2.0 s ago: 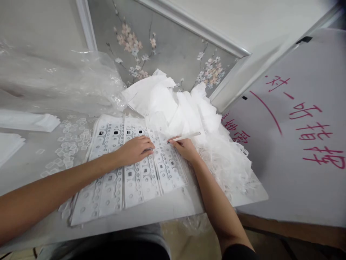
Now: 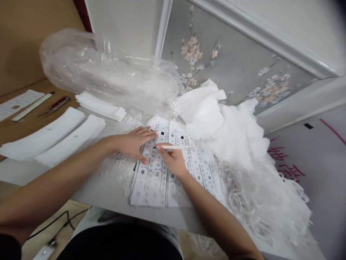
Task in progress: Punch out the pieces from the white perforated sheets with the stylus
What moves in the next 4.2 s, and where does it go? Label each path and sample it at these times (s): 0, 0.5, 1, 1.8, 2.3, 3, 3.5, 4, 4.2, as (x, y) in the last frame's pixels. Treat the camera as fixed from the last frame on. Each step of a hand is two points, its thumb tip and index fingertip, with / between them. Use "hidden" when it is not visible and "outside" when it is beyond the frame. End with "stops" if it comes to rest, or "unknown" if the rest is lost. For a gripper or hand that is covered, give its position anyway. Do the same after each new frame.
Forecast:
white stylus: (175, 147) (171, 149) (170, 149) (160, 168) (162, 159) (179, 147) stops
right hand: (158, 145)/(156, 145) (155, 148)/(152, 147) (154, 148)/(152, 147) (150, 156)/(147, 152) (152, 152)/(149, 150) (170, 147)/(166, 150) (168, 148)/(165, 150) stops

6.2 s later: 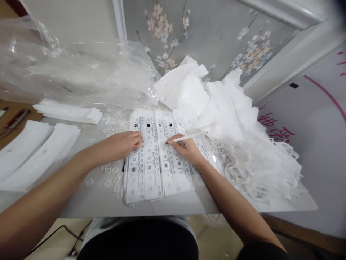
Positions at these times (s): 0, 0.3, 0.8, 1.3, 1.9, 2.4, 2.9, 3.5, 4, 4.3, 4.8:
white stylus: (184, 138) (183, 149) (183, 140) (184, 139) (180, 159) (183, 139) (199, 135) (198, 136) (192, 151) (191, 148) (209, 136)
right hand: (171, 142)/(167, 143) (169, 146)/(165, 146) (171, 143)/(166, 142) (170, 142)/(167, 142) (169, 148)/(163, 147) (175, 135)/(170, 134) (184, 139)/(179, 142) (184, 140)/(179, 142) (181, 147)/(176, 145) (183, 141)/(179, 138) (193, 135)/(189, 135)

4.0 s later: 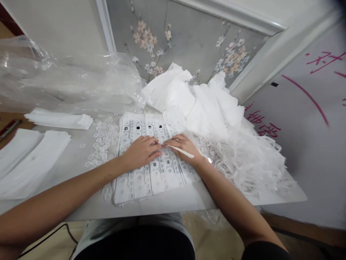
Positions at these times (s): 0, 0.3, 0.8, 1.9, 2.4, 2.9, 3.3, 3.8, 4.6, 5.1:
white stylus: (180, 150) (179, 147) (195, 134) (197, 137) (194, 140) (190, 148) (208, 133) (201, 136) (198, 137) (197, 147)
left hand: (161, 154)/(163, 148) (162, 157)/(165, 150) (152, 144)/(154, 144) (158, 149)/(158, 148) (159, 149)/(159, 148) (167, 176)/(175, 158) (165, 177)/(171, 162) (174, 168)/(176, 153) stops
right hand: (169, 147)/(165, 145) (171, 141)/(168, 139) (180, 135)/(177, 135) (182, 140)/(179, 140) (181, 141)/(177, 141) (181, 141)/(176, 139) (191, 134)/(187, 134) (186, 141)/(183, 143) (185, 142)/(181, 144) (184, 145)/(179, 146)

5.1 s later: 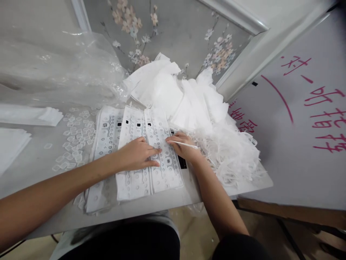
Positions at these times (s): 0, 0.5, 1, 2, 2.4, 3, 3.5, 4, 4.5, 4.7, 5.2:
white stylus: (183, 144) (193, 129) (179, 127) (131, 144) (129, 147) (125, 159) (124, 172) (128, 155) (130, 161) (132, 164) (132, 148)
white perforated sheets: (138, 155) (137, 155) (135, 158) (136, 148) (137, 145) (137, 146) (137, 146) (140, 144) (137, 145) stops
left hand: (160, 164)/(161, 152) (160, 167)/(162, 154) (106, 136)/(89, 136) (96, 163)/(120, 134) (102, 162)/(119, 133) (103, 165)/(119, 130) (104, 164)/(120, 130) (107, 162)/(122, 131) (104, 162)/(122, 132) (102, 163)/(121, 134) (101, 164)/(120, 134)
right hand: (170, 142)/(165, 143) (178, 129)/(175, 130) (163, 132)/(164, 138) (106, 155)/(112, 156) (105, 156)/(109, 157) (106, 162)/(108, 162) (112, 167)/(108, 165) (112, 158)/(113, 161) (113, 159)/(112, 163) (117, 158)/(110, 163) (110, 156)/(113, 161)

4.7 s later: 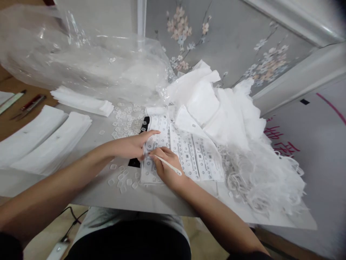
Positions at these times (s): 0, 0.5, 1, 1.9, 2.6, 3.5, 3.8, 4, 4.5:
white stylus: (168, 164) (170, 149) (168, 149) (202, 140) (184, 152) (200, 157) (200, 158) (200, 158) (187, 183)
left hand: (144, 157)/(159, 133) (143, 158)/(157, 133) (144, 158)/(158, 134) (141, 157)/(158, 140) (152, 160)/(155, 149) (145, 161)/(151, 155) stops
right hand: (155, 155)/(149, 159) (151, 152)/(151, 157) (150, 153)/(149, 158) (181, 135)/(178, 136) (165, 155)/(163, 156) (181, 158)/(178, 158) (181, 157)/(177, 158) (181, 158)/(177, 157) (179, 164)/(172, 166)

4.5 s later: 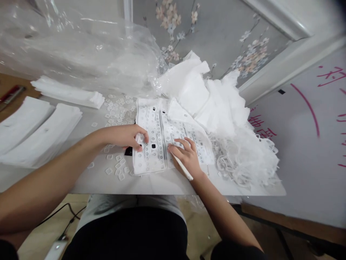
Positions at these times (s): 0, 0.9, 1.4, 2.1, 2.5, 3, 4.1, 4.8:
white stylus: (182, 166) (203, 146) (203, 146) (201, 151) (215, 146) (213, 147) (224, 147) (218, 148)
left hand: (142, 150)/(147, 145) (157, 138)/(154, 139) (166, 159)/(172, 150) (164, 161)/(175, 152) stops
right hand: (174, 151)/(167, 152) (187, 145)/(184, 145) (185, 146)/(183, 144) (193, 142)/(188, 140) (199, 145)/(196, 145) (199, 145)/(195, 146) (209, 145)/(205, 145) (206, 144)/(203, 142)

